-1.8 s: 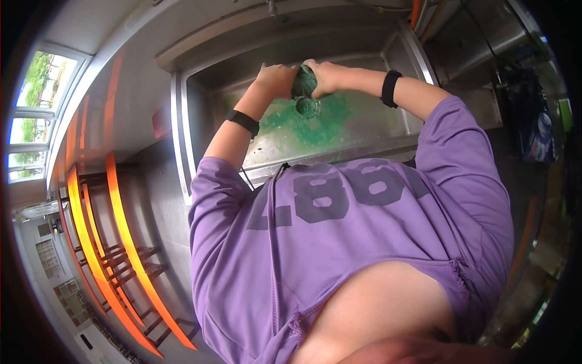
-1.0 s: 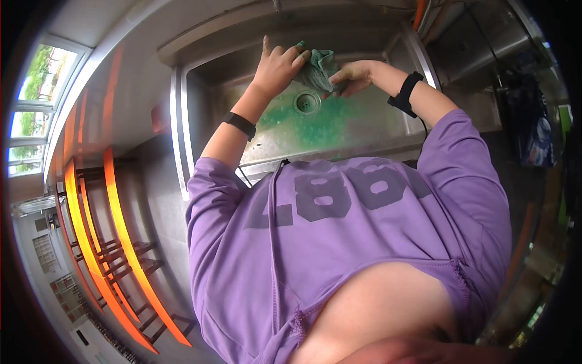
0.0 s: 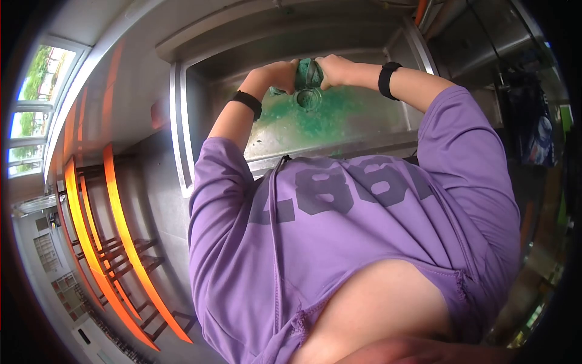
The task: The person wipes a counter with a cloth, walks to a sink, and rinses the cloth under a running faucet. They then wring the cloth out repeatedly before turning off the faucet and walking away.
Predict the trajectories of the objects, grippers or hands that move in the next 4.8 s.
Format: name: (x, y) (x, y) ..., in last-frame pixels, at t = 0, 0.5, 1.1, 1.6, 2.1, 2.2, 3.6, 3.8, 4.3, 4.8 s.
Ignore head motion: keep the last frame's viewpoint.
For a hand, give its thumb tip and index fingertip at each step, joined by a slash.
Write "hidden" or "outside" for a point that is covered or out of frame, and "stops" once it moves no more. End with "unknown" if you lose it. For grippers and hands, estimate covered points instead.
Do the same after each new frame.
green cloth: (308, 74) (321, 55) (314, 56) (316, 63) (314, 69) (312, 67) (282, 36) stops
left hand: (288, 90)/(295, 64) (294, 59)/(306, 39) (306, 67)/(292, 39) (317, 87)/(316, 74) (316, 95)/(321, 86) (316, 95)/(320, 87) (286, 38)/(293, 43) (287, 40)/(291, 44) (284, 43)/(281, 41) (286, 46)/(278, 40)
right hand: (323, 89)/(319, 66) (338, 40)/(318, 49) (329, 41)/(328, 40) (321, 43)/(318, 40) (312, 45)/(310, 47) (311, 45)/(309, 47) outside outside outside (284, 29)/(292, 22)

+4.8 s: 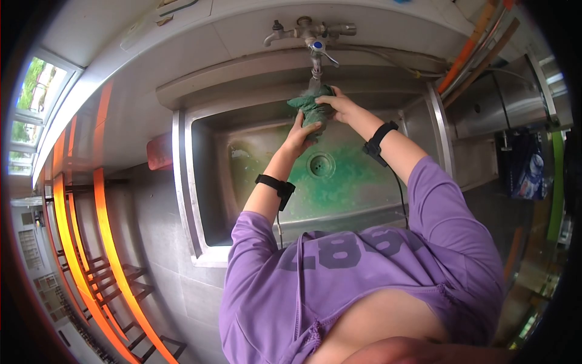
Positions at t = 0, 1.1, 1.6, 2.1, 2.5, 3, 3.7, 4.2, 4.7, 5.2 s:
green cloth: (312, 107) (311, 104) (304, 105) (315, 113) (313, 115) (346, 140) (342, 175) (343, 174) (351, 176) (340, 183)
left hand: (318, 124)/(305, 109) (293, 111)/(310, 112) (296, 113)/(313, 118) (305, 115)/(322, 126) (306, 115)/(320, 127) (329, 153)/(325, 131) (330, 198)/(327, 152) (325, 181)/(330, 154) (332, 172)/(359, 165) (324, 184)/(340, 161)
right hand: (316, 100)/(323, 87) (323, 104)/(317, 79) (319, 88)/(315, 73) (328, 75)/(326, 39) (314, 81)/(326, 39) (369, 130)/(343, 141) (349, 191)/(337, 157) (370, 177)/(347, 147) (372, 149)/(346, 172) (348, 203)/(345, 185)

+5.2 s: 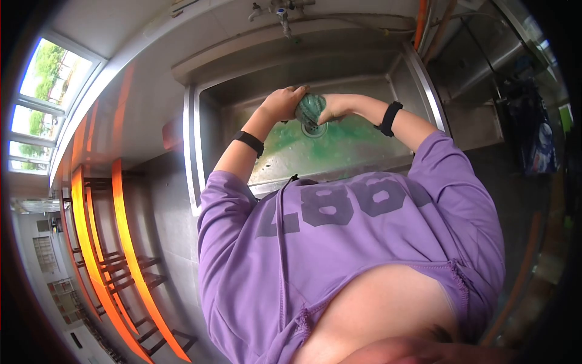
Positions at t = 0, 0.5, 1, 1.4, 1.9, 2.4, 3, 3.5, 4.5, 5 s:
green cloth: (310, 109) (304, 108) (311, 87) (329, 104) (316, 105) (306, 100) (310, 114) (308, 108) (314, 104) (308, 95)
left hand: (297, 111)/(307, 90) (290, 119)/(297, 102) (292, 91)/(298, 75) (310, 94)/(325, 87) (298, 102)/(315, 75) (300, 121)/(291, 78) (304, 134)/(310, 118) (300, 121)/(309, 116) (295, 94)/(308, 80) (296, 111)/(295, 90)
right hand: (319, 124)/(317, 114) (316, 118)/(317, 98) (318, 91)/(319, 78) (348, 78)/(318, 96) (326, 109)/(318, 110) (319, 106)/(308, 97) (325, 120)/(304, 104) (327, 109)/(303, 95) (314, 122)/(309, 101) (323, 100)/(315, 85)

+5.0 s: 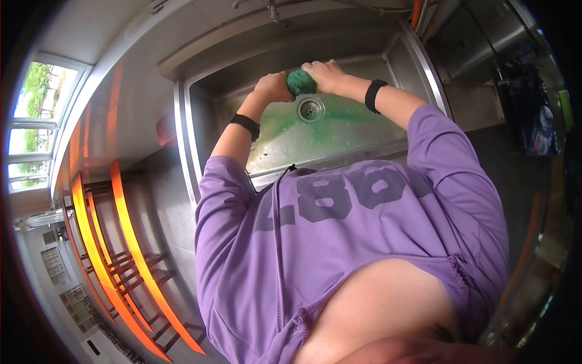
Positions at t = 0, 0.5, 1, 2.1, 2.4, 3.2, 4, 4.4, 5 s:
green cloth: (301, 82) (298, 66) (327, 84) (311, 85) (306, 96) (316, 87) (312, 76) (291, 63) (285, 56)
left hand: (289, 99)/(288, 77) (287, 83)/(278, 62) (310, 88)/(327, 78) (314, 105)/(312, 100) (312, 115)/(312, 114) (314, 90)/(322, 94) (306, 91)/(299, 66) (287, 59)/(300, 60) (284, 58)/(294, 59)
right hand: (318, 86)/(309, 71) (313, 76)/(317, 49) (335, 64)/(317, 70) (310, 68)/(317, 68) (303, 79)/(309, 73) (314, 66)/(317, 61) (317, 56)/(312, 61) (280, 10)/outside (273, 6)/(264, 7)

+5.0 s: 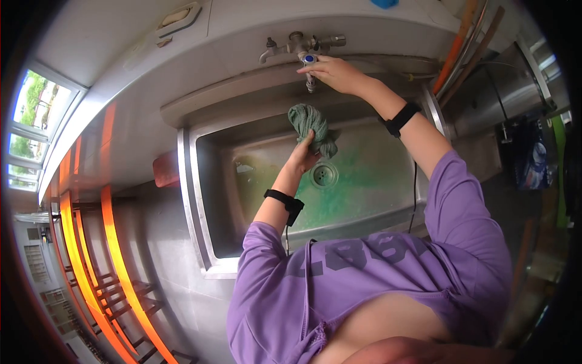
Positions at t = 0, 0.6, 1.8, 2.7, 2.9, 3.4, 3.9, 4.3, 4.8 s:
chrome faucet handle with blue cap: (311, 65) (317, 63) (323, 64) (323, 64) (323, 64) (323, 64) (323, 64) (323, 64) (310, 65)
left hand: (311, 130)/(319, 129) (303, 127)/(315, 126) (308, 130)/(300, 130) (305, 135)/(287, 121) (308, 138)/(300, 124) (314, 142)/(301, 125) stops
right hand: (314, 74)/(302, 72) (314, 74)/(303, 73) (323, 108)/(315, 108) (324, 103)/(318, 104) (324, 108)/(317, 106) (322, 96)/(316, 93) (308, 83)/(300, 87) (320, 67)/(312, 71) (308, 60)/(308, 60)

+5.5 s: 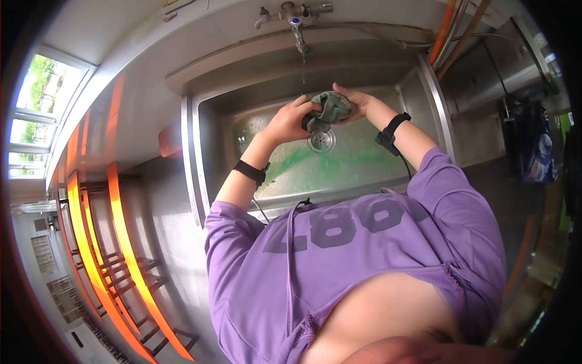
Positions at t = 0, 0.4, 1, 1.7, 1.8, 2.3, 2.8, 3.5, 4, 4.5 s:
green cloth: (328, 109) (326, 111) (314, 128) (332, 125) (327, 126) (320, 136) (314, 117) (335, 122) (329, 130) (328, 124)
left hand: (312, 129)/(318, 109) (313, 136)/(313, 92) (312, 145)/(309, 119) (313, 124)/(324, 105) (311, 123)/(329, 106) (304, 141)/(313, 116) (297, 122)/(303, 98) (324, 131)/(325, 94) (330, 146)/(323, 123) (331, 142)/(316, 114)
right hand: (334, 83)/(319, 98) (322, 99)/(323, 87) (316, 120)/(317, 108) (349, 103)/(323, 133) (338, 121)/(327, 131) (322, 144)/(320, 140) (324, 114)/(315, 113) (343, 105)/(330, 108) (337, 112)/(334, 113) (332, 109)/(337, 103)

